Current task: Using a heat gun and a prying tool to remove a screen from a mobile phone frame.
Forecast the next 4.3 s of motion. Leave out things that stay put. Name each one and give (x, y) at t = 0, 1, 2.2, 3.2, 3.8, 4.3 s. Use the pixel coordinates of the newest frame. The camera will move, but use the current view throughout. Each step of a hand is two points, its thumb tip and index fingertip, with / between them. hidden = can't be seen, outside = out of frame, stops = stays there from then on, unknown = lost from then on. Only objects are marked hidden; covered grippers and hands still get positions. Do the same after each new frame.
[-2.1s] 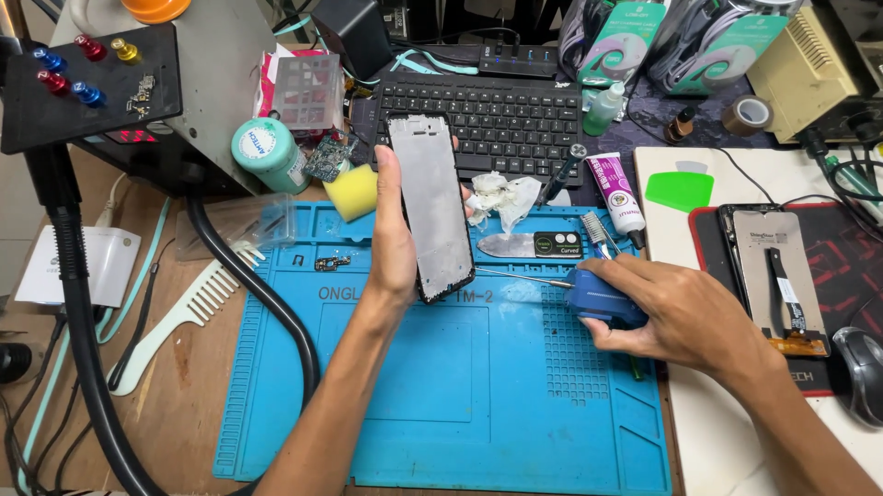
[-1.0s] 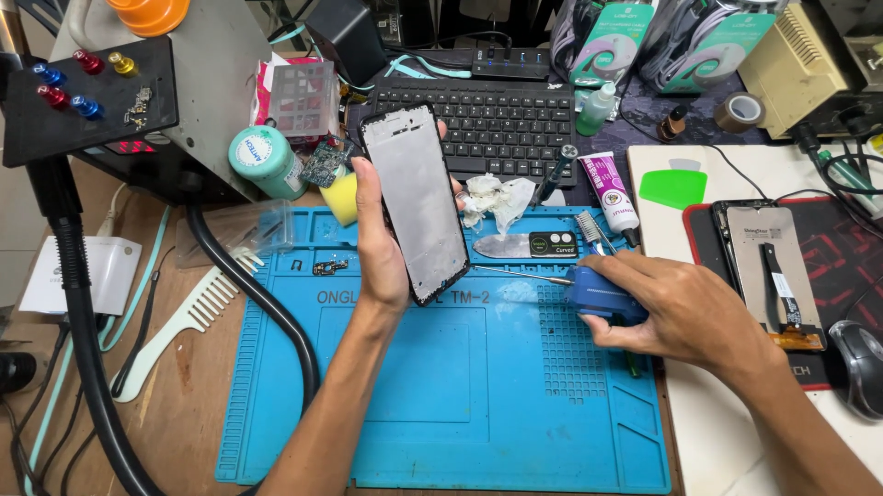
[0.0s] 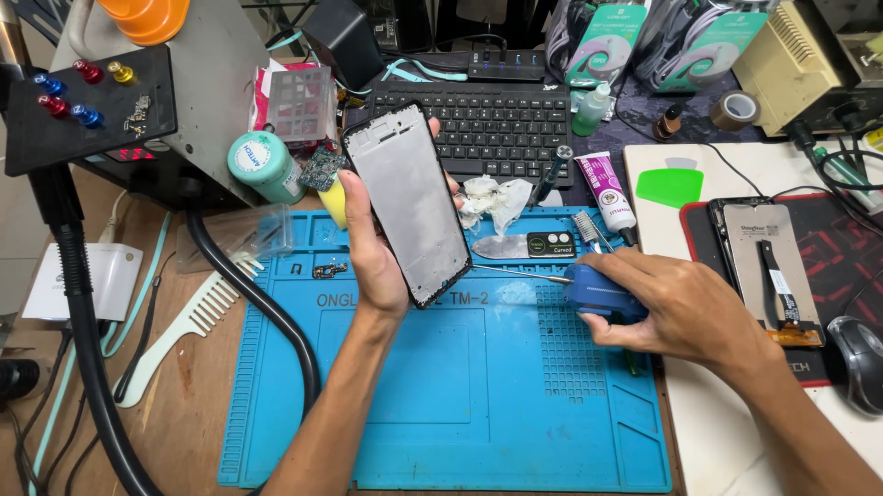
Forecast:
left hand: (342, 173)/(425, 120) (362, 184)/(434, 127) (374, 195)/(444, 143) (338, 170)/(433, 125) (327, 177)/(424, 123) (310, 189)/(400, 120)

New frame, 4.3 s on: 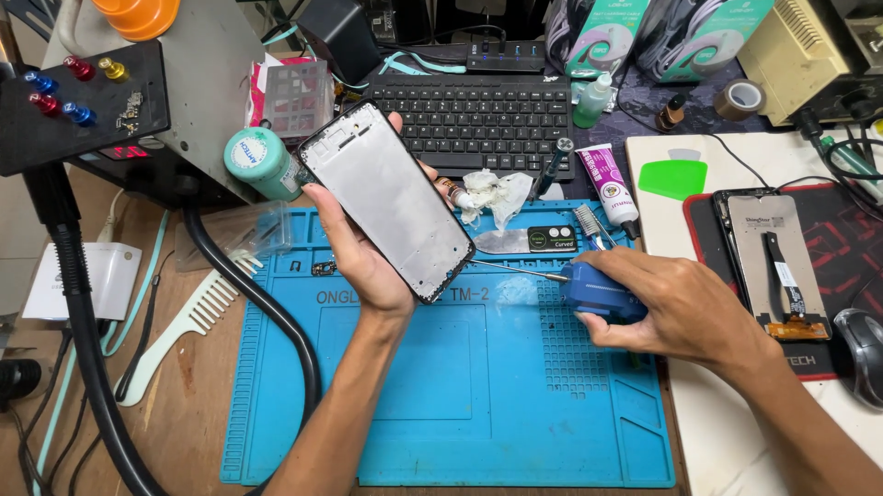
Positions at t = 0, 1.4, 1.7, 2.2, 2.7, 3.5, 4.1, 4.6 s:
black phone frame with silver plate: (388, 203) (425, 212) stops
left hand: (305, 187)/(396, 115) (384, 232)/(426, 179) (387, 233)/(427, 179) (393, 234)/(425, 187) (392, 234)/(423, 183) (389, 234)/(419, 183) (393, 233)/(431, 179) (389, 234)/(418, 183)
right hand: (586, 321)/(581, 265) (586, 311)/(592, 257) (589, 311)/(592, 258) (589, 308)/(595, 256) (590, 308)/(596, 256) (589, 308)/(596, 260) stops

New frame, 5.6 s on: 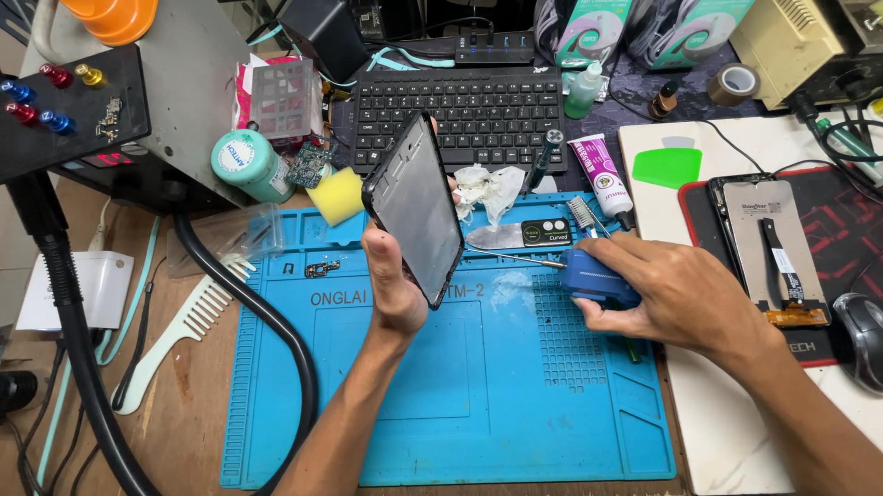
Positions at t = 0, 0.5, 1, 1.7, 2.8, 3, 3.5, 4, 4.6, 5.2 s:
black phone frame with silver plate: (414, 208) (413, 207) (417, 209) (408, 207) (393, 202) (428, 214) (491, 284) (496, 294) (498, 301) (498, 301)
blue rotary glue remover tool with metal rod: (595, 277) (597, 275) (597, 274) (596, 276) (604, 268) (618, 263) (631, 263) (647, 267) (633, 280) (628, 290)
left hand: (374, 232)/(409, 175) (373, 232)/(401, 177) (379, 232)/(404, 185) (358, 228)/(434, 176) (330, 194)/(398, 144) (409, 166)/(459, 185) (492, 250)/(488, 230) (476, 263)/(463, 239) (514, 266)/(510, 254) (507, 293)/(488, 295)
right hand: (579, 305)/(585, 252) (582, 300)/(587, 251) (582, 299)/(589, 248) (579, 305)/(586, 253) (590, 293)/(594, 239) (604, 295)/(601, 234) (617, 290)/(614, 237) (625, 295)/(626, 237) (615, 307)/(613, 250) (615, 318)/(609, 259)

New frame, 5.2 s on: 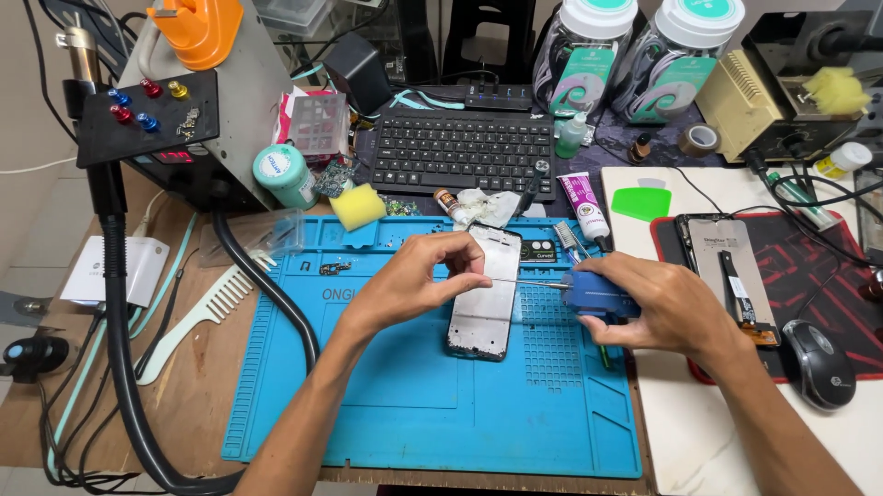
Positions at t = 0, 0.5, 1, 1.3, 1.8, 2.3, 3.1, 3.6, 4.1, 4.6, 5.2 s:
black phone frame with silver plate: (484, 292) (484, 292) (484, 292) (484, 292) (484, 292) (484, 292) (457, 226) (431, 186) (445, 189) (458, 194) (462, 195)
blue rotary glue remover tool with metal rod: (597, 295) (598, 301) (599, 305) (600, 305) (609, 286) (614, 283) (613, 277) (589, 281) (581, 297) stops
left hand: (492, 280)/(476, 281) (488, 304)/(472, 305) (485, 316)/(466, 320) (483, 318)/(462, 320) (431, 245)/(432, 247) (436, 237)/(425, 243) (452, 214)/(436, 181) (402, 174)/(418, 154) (435, 187)/(435, 160) (452, 193)/(455, 169) (458, 195)/(462, 170)
right hand: (586, 320)/(582, 267) (589, 332)/(588, 277) (593, 331)/(591, 280) (595, 333)/(594, 281) (597, 313)/(598, 268) (599, 310)/(602, 263) (591, 299)/(606, 241) (572, 300)/(579, 251) (568, 321)/(568, 267) (562, 318)/(565, 270) (560, 320)/(565, 268)

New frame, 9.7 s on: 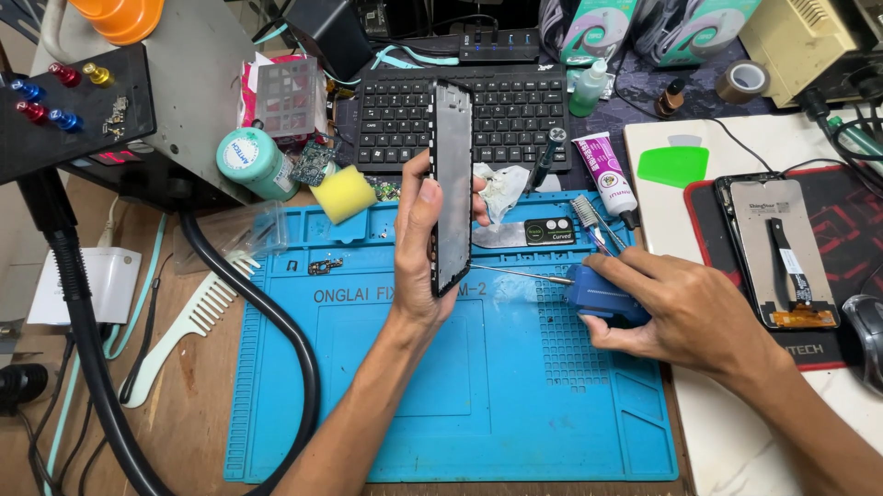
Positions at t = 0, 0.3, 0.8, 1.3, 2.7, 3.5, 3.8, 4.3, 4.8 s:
black phone frame with silver plate: (453, 187) (446, 187) (411, 187) (441, 185) (457, 187) stops
left hand: (434, 188)/(442, 157) (421, 188)/(435, 158) (366, 176)/(433, 154) (413, 177)/(440, 166) (442, 183)/(448, 156) (449, 187)/(452, 159) stops

